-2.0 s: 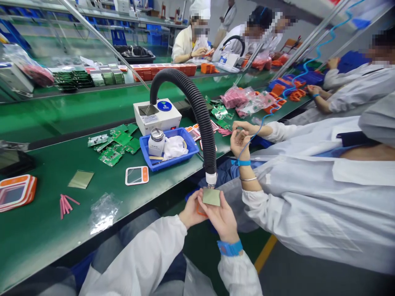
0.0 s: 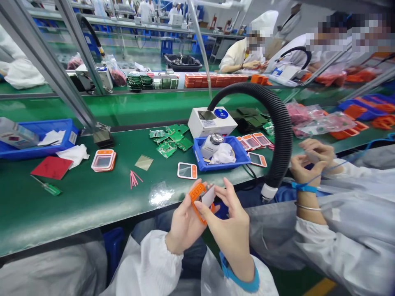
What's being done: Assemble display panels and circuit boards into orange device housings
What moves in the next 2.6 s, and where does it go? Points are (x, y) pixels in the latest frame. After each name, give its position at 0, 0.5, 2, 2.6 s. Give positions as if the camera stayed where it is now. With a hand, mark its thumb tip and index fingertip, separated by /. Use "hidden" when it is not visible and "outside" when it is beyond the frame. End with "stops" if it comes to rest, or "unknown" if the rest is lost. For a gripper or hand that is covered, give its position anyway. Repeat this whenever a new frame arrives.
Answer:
orange device housing: (201, 201) (199, 200) (122, 224) (139, 216)
display panel with white back: (209, 197) (203, 199) (124, 229) (139, 220)
pink connector strip: (138, 177) (138, 177) (137, 180) (166, 185)
left hand: (189, 191)/(200, 181) (188, 190)/(200, 180) (126, 220)/(129, 199) (131, 241)/(148, 192)
right hand: (199, 202)/(221, 179) (195, 203)/(209, 181) (143, 182)/(144, 184) (166, 184)/(163, 188)

